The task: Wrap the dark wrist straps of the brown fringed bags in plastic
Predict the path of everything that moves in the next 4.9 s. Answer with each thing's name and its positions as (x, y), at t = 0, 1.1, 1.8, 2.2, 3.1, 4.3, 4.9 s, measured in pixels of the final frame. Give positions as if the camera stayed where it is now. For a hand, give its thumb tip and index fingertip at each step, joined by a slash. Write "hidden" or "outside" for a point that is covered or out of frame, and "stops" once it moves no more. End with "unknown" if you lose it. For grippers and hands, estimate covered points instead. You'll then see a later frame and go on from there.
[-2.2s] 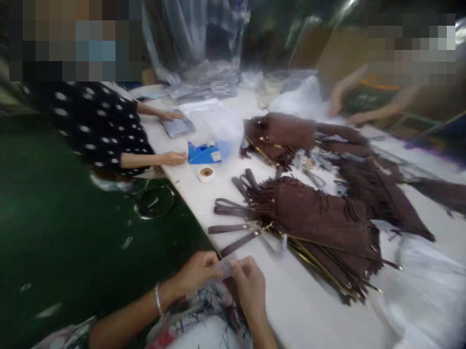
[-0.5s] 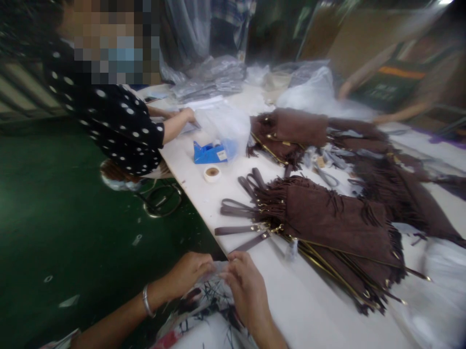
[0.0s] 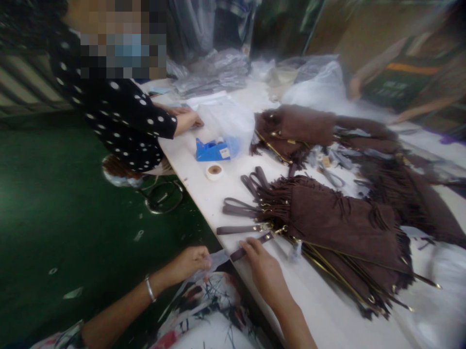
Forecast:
long clear plastic sleeve: (211, 265) (215, 262) (217, 280) (214, 288) (240, 267) (256, 262) (257, 260)
left hand: (212, 265)/(208, 265) (216, 260)/(211, 265) (240, 265)/(237, 265) (241, 264)/(242, 265) (260, 245)/(261, 261) (282, 233)/(281, 245) (286, 228)/(285, 236)
right hand: (257, 260)/(241, 243) (255, 254)/(242, 241) (254, 257)/(243, 245) (250, 264)/(241, 253) (276, 242)/(272, 241) unknown

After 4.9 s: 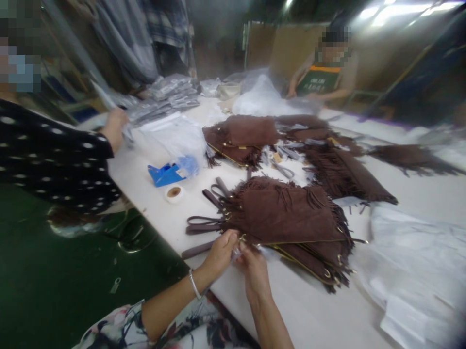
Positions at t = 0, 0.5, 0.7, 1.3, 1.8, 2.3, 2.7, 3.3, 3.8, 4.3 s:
left hand: (238, 234)/(242, 241) (238, 231)/(241, 240) (242, 231)/(243, 240) (245, 234)/(242, 239) (239, 229)/(238, 238) (235, 248)/(232, 248) (236, 244)/(233, 246) (236, 248)/(233, 246) (236, 251)/(239, 255) (239, 249)/(236, 249)
right hand: (243, 243)/(240, 241) (243, 257)/(244, 253) (238, 257)/(238, 256) (239, 255)/(238, 257) (242, 252)/(241, 251) (242, 250)/(241, 250) (243, 249)/(240, 252) (240, 256)/(241, 255) (242, 254)/(241, 253) (243, 257)/(240, 251)

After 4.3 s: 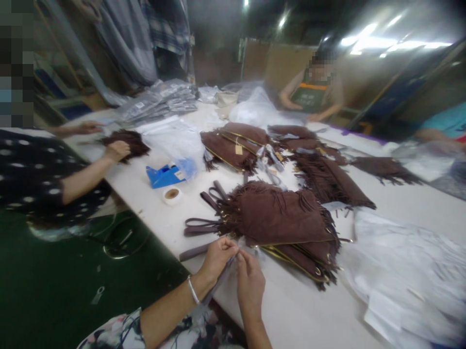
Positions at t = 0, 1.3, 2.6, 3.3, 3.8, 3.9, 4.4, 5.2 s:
long clear plastic sleeve: (217, 284) (212, 271) hidden hidden (215, 288) (214, 287) (208, 280) (212, 284)
right hand: (242, 257)/(239, 251) (243, 250)/(243, 246) outside outside (317, 335)/(312, 324) (263, 293)/(259, 287) (240, 261)/(231, 257) (244, 260)/(241, 245)

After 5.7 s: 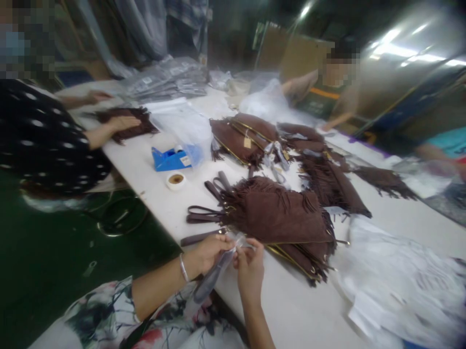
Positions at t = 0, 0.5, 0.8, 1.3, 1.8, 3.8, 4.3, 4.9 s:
long clear plastic sleeve: (213, 275) (210, 286) (215, 281) (210, 274) (214, 280) (261, 266) hidden hidden
brown fringed bag with wrist strap: (284, 213) (284, 213) (284, 213) (284, 213) (284, 213) (276, 221) (309, 206) (348, 188)
stack of brown fringed bags: (299, 256) (299, 256) (299, 256) (299, 256) (299, 256) (299, 256) (299, 256) (289, 222)
left hand: (238, 246)/(234, 246) (236, 244)/(236, 243) (237, 245)/(238, 242) (238, 244)/(236, 251) (241, 246)/(238, 253) (275, 254)/(269, 257) unknown
right hand: (242, 247)/(247, 242) (241, 249)/(241, 239) (242, 248)/(242, 238) (241, 248)/(241, 239) (243, 248)/(240, 239) (291, 254)/(283, 245) unknown

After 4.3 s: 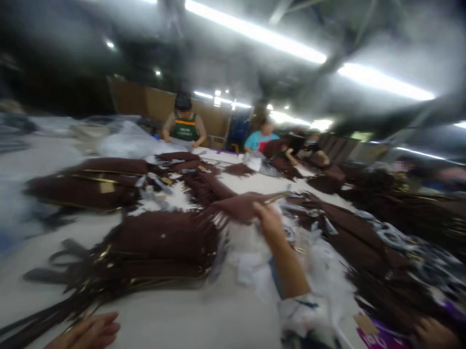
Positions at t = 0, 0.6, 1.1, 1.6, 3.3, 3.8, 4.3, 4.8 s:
brown fringed bag with wrist strap: (182, 216) (204, 187) stops
stack of brown fringed bags: (160, 248) (170, 242) (160, 250) (161, 257) (152, 259) stops

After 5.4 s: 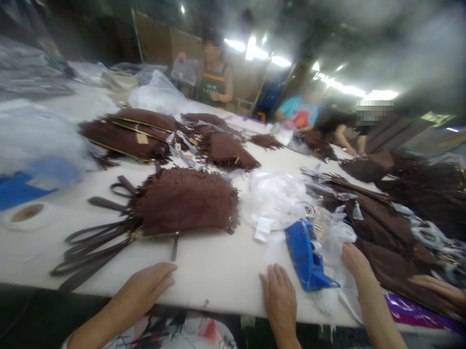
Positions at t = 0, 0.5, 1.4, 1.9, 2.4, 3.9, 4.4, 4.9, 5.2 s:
small clear plastic sleeve: hidden hidden (250, 318) (203, 293) (149, 291) (150, 270) (142, 272) (142, 267) (149, 261)
left hand: (171, 278)/(176, 270) (182, 280)/(187, 276) (205, 283)/(212, 282) (198, 295)/(197, 293) (143, 289)/(139, 307) (142, 285)/(150, 266) (136, 276)/(132, 291) (131, 277)/(123, 290) (142, 271)/(135, 282)
right hand: (265, 277)/(269, 269) (249, 307)/(259, 282) (262, 321)/(252, 303) (211, 287)/(212, 292) (162, 271)/(170, 285) (156, 275)/(158, 283) (173, 250)/(177, 251) (157, 245)/(160, 248) (157, 244)/(162, 245)

